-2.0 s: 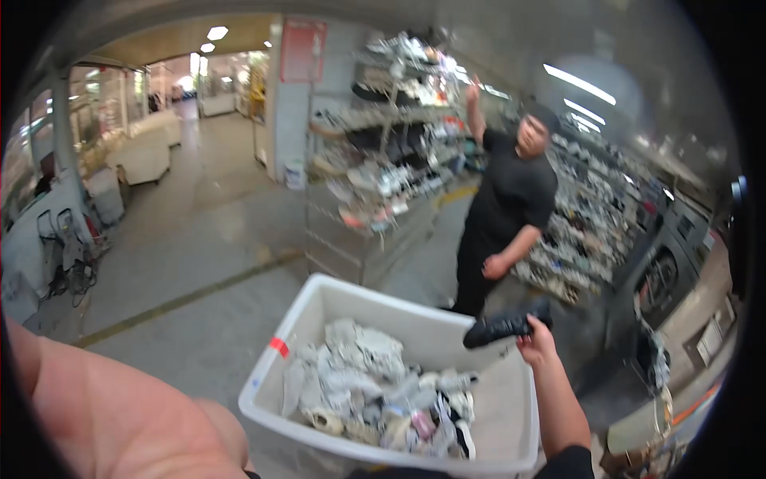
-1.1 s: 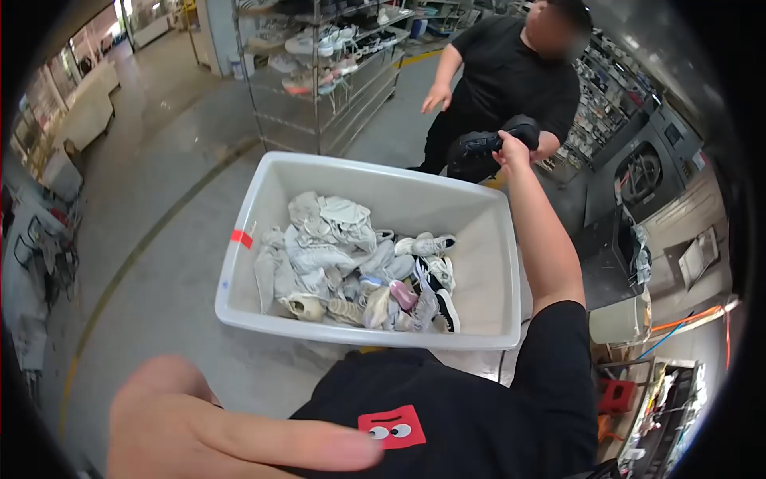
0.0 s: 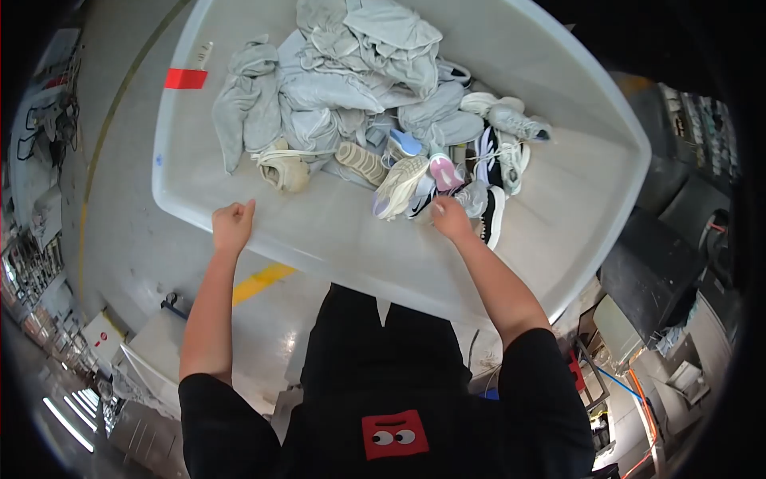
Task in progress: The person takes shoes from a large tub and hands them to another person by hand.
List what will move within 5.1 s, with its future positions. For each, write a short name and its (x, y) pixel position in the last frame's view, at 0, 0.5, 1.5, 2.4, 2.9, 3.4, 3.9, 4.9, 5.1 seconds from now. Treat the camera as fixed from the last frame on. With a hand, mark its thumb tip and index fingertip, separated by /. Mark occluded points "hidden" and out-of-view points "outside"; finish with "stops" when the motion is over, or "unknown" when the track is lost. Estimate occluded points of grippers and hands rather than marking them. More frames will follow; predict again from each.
white and mint sneaker with pink sole: hidden (349, 131) (372, 168) (355, 164) (310, 242) (354, 304) (360, 288) (561, 262) (503, 264)
white and mint sneaker with pink sole: (444, 171) (444, 171) (444, 171) (454, 169) (389, 259) (402, 272) (400, 280) (566, 235) (510, 251)
left hand: (252, 202)/(246, 217) (249, 198)/(253, 210) (270, 181)/(265, 184) (356, 210)/(308, 178) (310, 305)/(261, 258) (364, 347)/(346, 308) (345, 321)/(320, 277) (373, 276)/(371, 251) (314, 266)/(311, 253)
right hand: (433, 207)/(435, 202) (354, 132)/(361, 126) (390, 177)/(394, 177) (456, 171)/(472, 159) (382, 330)/(406, 304) (389, 332)/(413, 305) (386, 342)/(417, 320) (556, 306)/(561, 270) (519, 286)/(514, 267)

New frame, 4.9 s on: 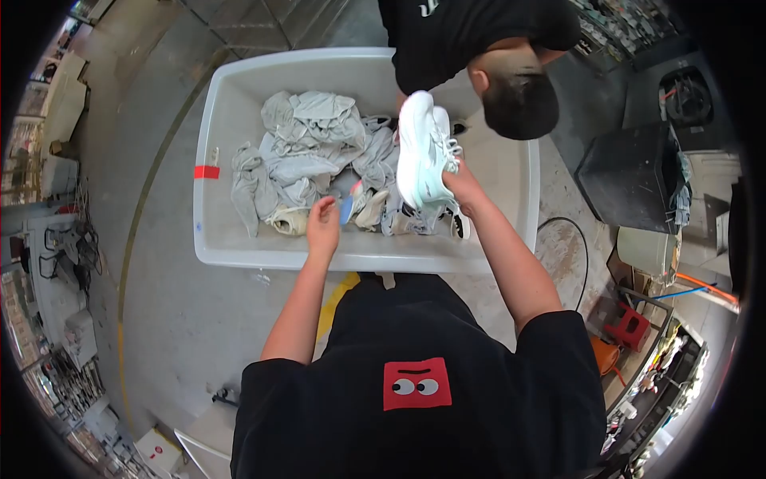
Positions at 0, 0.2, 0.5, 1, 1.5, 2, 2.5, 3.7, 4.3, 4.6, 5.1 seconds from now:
white and mint sneaker with pink sole: (418, 150) (424, 193) (453, 171) (470, 105) (438, 161) (449, 246) (451, 247) (482, 15) hidden hidden hidden
white and mint sneaker with pink sole: (443, 150) (443, 195) (472, 171) (492, 105) (459, 156) (474, 244) (478, 247) (510, 31) hidden hidden hidden
left hand: (335, 212)/(330, 200) (315, 247)/(311, 241) (301, 254)/(296, 250) (311, 251)/(308, 246) (303, 249)/(301, 245) (301, 250)/(299, 246) (297, 271)/(290, 252) (316, 263)/(301, 250) (308, 228)/(305, 233) stops
right hand: (432, 170)/(431, 158) (441, 199)/(437, 194) (465, 175)/(464, 173) (485, 113)/(483, 111) (456, 169)/(460, 159) (462, 262)/(488, 247) (462, 264)/(490, 256) (506, 25)/(507, 26) (473, 103)/(469, 105) (402, 201)/(409, 200) (394, 207)/(403, 208)

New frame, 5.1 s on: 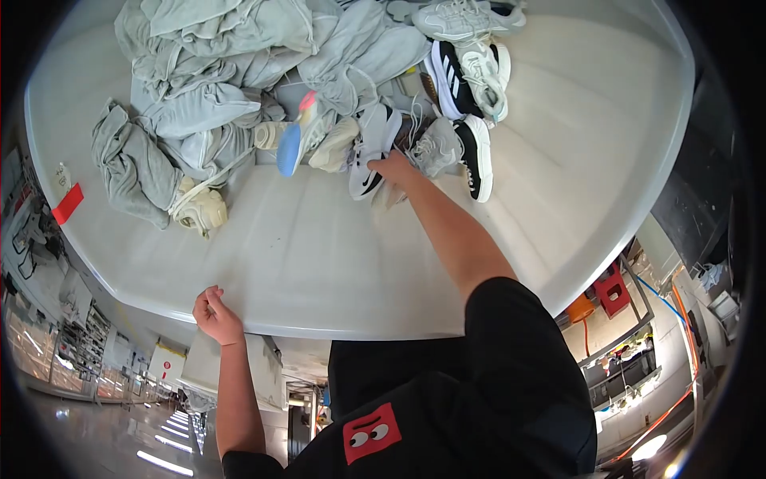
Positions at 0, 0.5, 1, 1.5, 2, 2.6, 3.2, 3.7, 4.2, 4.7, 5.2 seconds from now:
white sneaker with black swoosh: (373, 150) (378, 225) (296, 166) (262, 167) (253, 166) (221, 220) (174, 240) (258, 135) stops
off-white laced sneaker: (483, 78) (483, 78) (484, 73) (447, 86) (330, 140) stops
black running shoe with white stripes: (449, 80) (449, 80) (449, 80) (449, 80) (447, 77) (477, 83) (469, 98) stops
black canvas sneaker with white sole: (474, 157) (474, 157) (474, 157) (474, 157) (474, 157) (474, 157) (443, 142) (461, 194) (369, 135) (347, 151) (331, 203)
black canvas sneaker with white sole: (500, 62) (500, 62) (500, 62) (500, 62) (500, 62) (500, 62) (500, 62) (500, 62) (500, 62) (498, 67) (577, 278)
left hand: (208, 289)/(217, 291) (313, 251)/(308, 205) (289, 219)/(289, 207) (270, 201)/(276, 205) (266, 194)/(276, 197) (224, 258)/(231, 259) (188, 288)/(177, 274) (354, 230)/(349, 211) (357, 177)/(351, 155) (315, 186)/(334, 178) (320, 263)/(308, 225)
right hand: (371, 166)/(389, 157) (428, 259)/(404, 209) (486, 95)/(502, 85) (458, 124)/(465, 107) (452, 112)/(462, 101) (490, 128)/(497, 114) (440, 166)/(463, 147) (460, 237)/(477, 201) (498, 77)/(509, 78) (488, 85)/(510, 83) (543, 219)/(544, 152)

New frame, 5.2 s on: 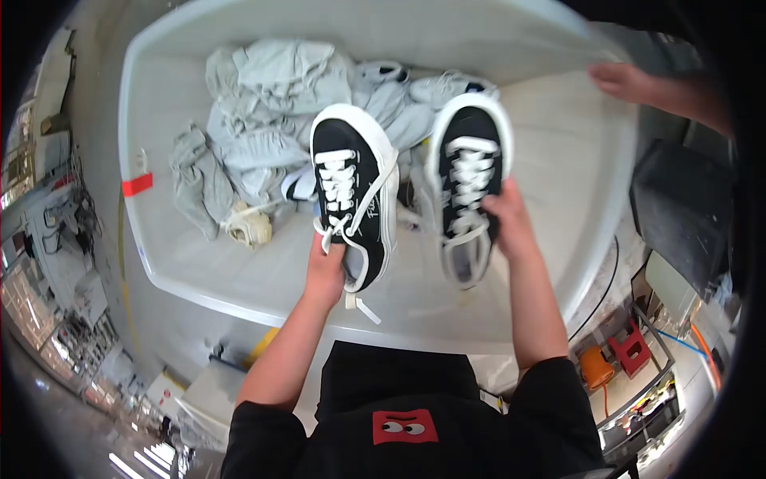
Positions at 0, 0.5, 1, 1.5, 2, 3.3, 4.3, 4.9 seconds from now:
black running shoe with white stripes: (468, 160) (468, 160) (468, 160) (468, 160) (468, 160) (464, 160) (469, 210) (464, 213)
black canvas sneaker with white sole: (353, 195) (287, 195) outside hidden hidden hidden hidden hidden
black canvas sneaker with white sole: (468, 186) (549, 302) (652, 66) (631, 8) hidden hidden hidden hidden
light grey cloth bag: (397, 114) (397, 114) (397, 114) (397, 114) (397, 114) (397, 114) (397, 114) (385, 132)
left hand: (341, 235)/(337, 215) (279, 449)/(230, 363) unknown
right hand: (481, 198)/(481, 161) (618, 426)/(644, 303) unknown

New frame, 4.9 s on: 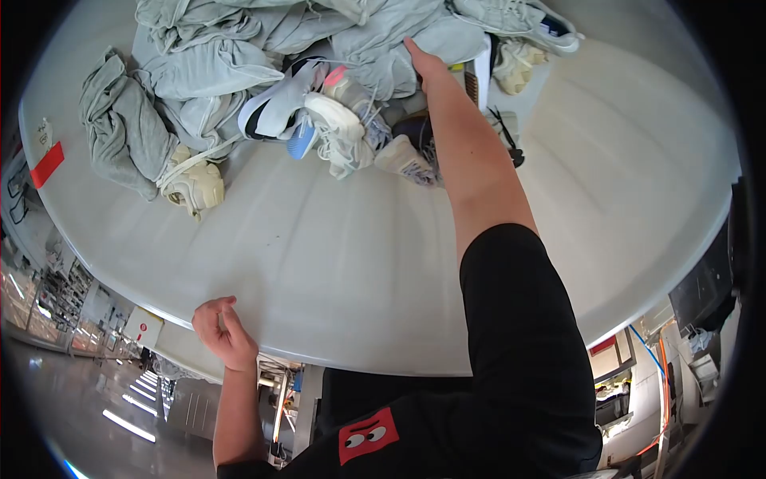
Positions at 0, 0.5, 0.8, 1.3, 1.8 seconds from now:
white sneaker with black swoosh: (281, 102) (281, 102) (281, 102) (284, 98) (298, 89)
light grey cloth bag: (401, 46) (474, 95) (395, 109) (146, 111) (146, 111)
left hand: (226, 307)/(233, 305) (228, 313)/(226, 311) (234, 319)/(228, 315) (279, 139)/(263, 113) (273, 119)/(264, 92)
right hand: (407, 46)/(426, 61) (507, 118)/(490, 109) (266, 229)/(283, 195) (418, 23)/outside (426, 1)/outside

